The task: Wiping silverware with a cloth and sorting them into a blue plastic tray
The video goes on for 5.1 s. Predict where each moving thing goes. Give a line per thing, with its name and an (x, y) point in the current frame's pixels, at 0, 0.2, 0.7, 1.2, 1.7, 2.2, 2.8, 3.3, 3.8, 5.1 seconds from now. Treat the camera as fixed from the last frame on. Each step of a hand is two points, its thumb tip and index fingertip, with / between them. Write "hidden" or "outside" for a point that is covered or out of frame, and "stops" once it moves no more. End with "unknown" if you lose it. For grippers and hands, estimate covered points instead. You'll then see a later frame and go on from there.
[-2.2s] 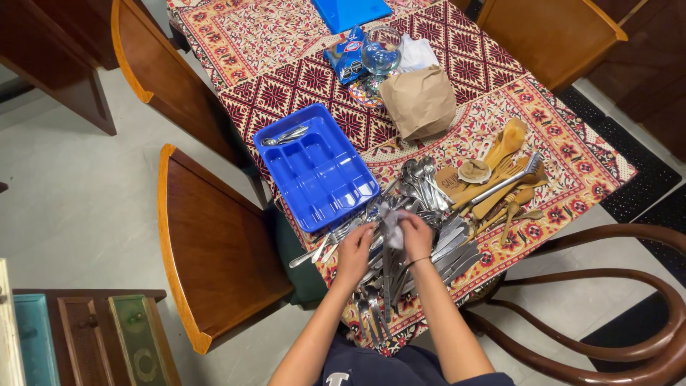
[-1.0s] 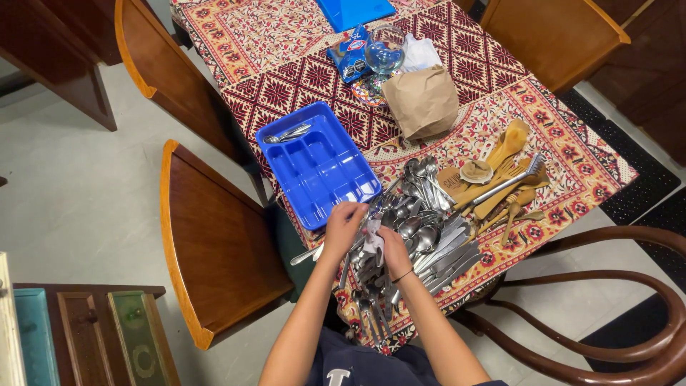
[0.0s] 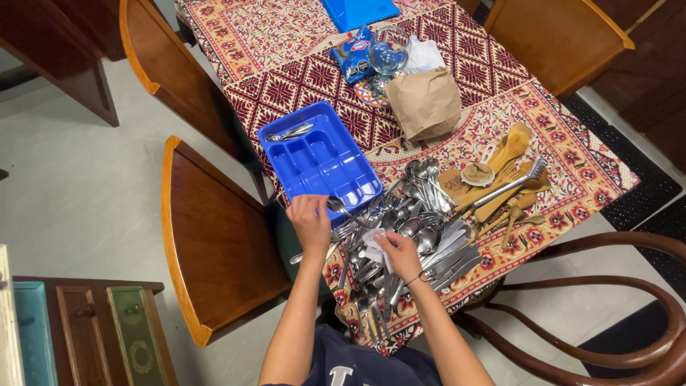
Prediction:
white cloth: (375, 244) (382, 238) (366, 227) (345, 193) (339, 188) (341, 188) (349, 191) (387, 212) (402, 252) (393, 258)
small steel spoon: (347, 214) (334, 208) (334, 206) (315, 174) (290, 145) (290, 126) (289, 125) hidden hidden hidden
left hand: (326, 196)/(326, 204) (306, 194)/(307, 203) (303, 198)/(304, 205) (282, 179)/(284, 185) (264, 153)/(267, 158) (267, 130)/(269, 133) (271, 135)/(267, 135) (290, 155)/(291, 156) (345, 221)/(349, 216) (371, 212)/(369, 216)
right hand: (370, 238)/(372, 245) (383, 227)/(381, 233) (366, 209)/(362, 211) (350, 171)/(347, 168) (344, 169)/(341, 166) (344, 169)/(341, 167) (355, 171)/(350, 168) (402, 195)/(397, 190) (426, 243)/(413, 236) (406, 246)/(397, 244)

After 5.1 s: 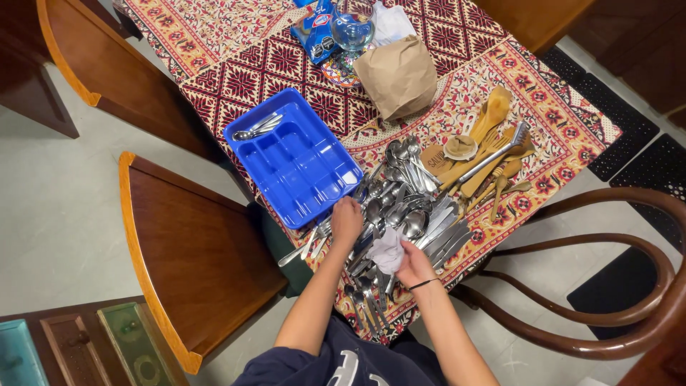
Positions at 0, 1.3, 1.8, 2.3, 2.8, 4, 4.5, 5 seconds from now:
white cloth: (387, 250) (388, 200) (386, 209) (393, 221) (404, 213) (375, 211) (377, 204) (381, 200)
small steel spoon: hidden (374, 213) (374, 217) (369, 216) (358, 210) (365, 216) (365, 212) (371, 208)
left hand: (358, 206)/(356, 210) (375, 226)/(377, 227) (372, 230)/(372, 229) (370, 231)/(367, 232) (353, 226)/(356, 222) (361, 229)/(364, 226) (360, 225)/(364, 220) (362, 221)/(368, 216)
right hand: (399, 237)/(389, 235) (393, 197)/(395, 195) (387, 209)/(390, 204) (392, 215)/(399, 207) (411, 209)/(416, 200) (383, 209)/(377, 203) stops

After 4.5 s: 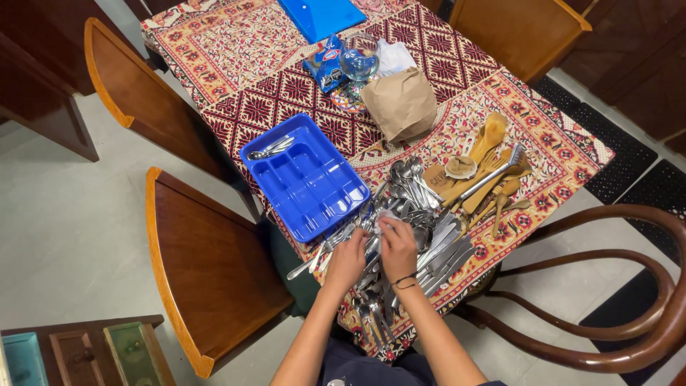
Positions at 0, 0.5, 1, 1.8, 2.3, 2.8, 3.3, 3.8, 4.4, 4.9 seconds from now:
white cloth: (383, 222) (387, 218) (392, 215) (385, 234) (374, 229) (377, 245) (366, 259) (368, 255) (342, 245) (320, 218)
small steel spoon: (372, 229) (378, 226) (382, 225) (371, 230) (369, 235) (372, 227) (360, 229) (363, 226) (322, 213) (288, 182)
left hand: (367, 241)/(371, 237) (369, 237)/(375, 233) (373, 237)/(378, 232) (363, 232)/(364, 225) (375, 241)/(370, 233) (376, 218)/(379, 221) (350, 212)/(354, 215) (369, 224)/(375, 225) (316, 208)/(320, 206) (280, 177)/(283, 175)
right hand: (384, 232)/(377, 225) (386, 231)/(379, 221) (395, 223)/(386, 214) (390, 222)/(384, 223) (380, 223)/(378, 225) (377, 232)/(374, 235) (370, 249)/(368, 252) (370, 245)/(368, 247) (345, 233)/(345, 235) (324, 205)/(323, 207)

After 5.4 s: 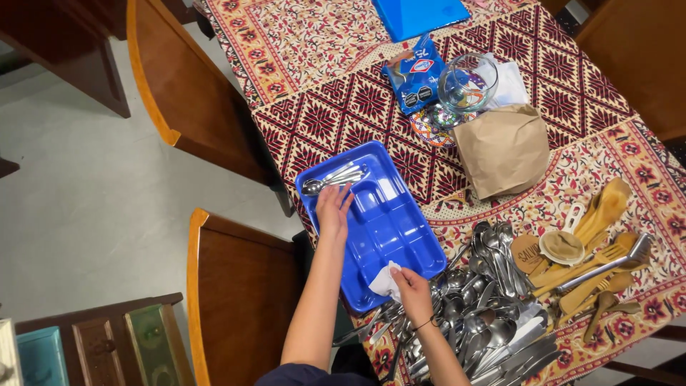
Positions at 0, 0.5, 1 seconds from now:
white cloth: (386, 281) (387, 281) (417, 295)
left hand: (337, 185)/(333, 182) (335, 186)/(334, 184) (342, 226)/(339, 216)
right hand: (393, 270)/(386, 271) (394, 270)/(387, 274) (426, 282)/(422, 280)

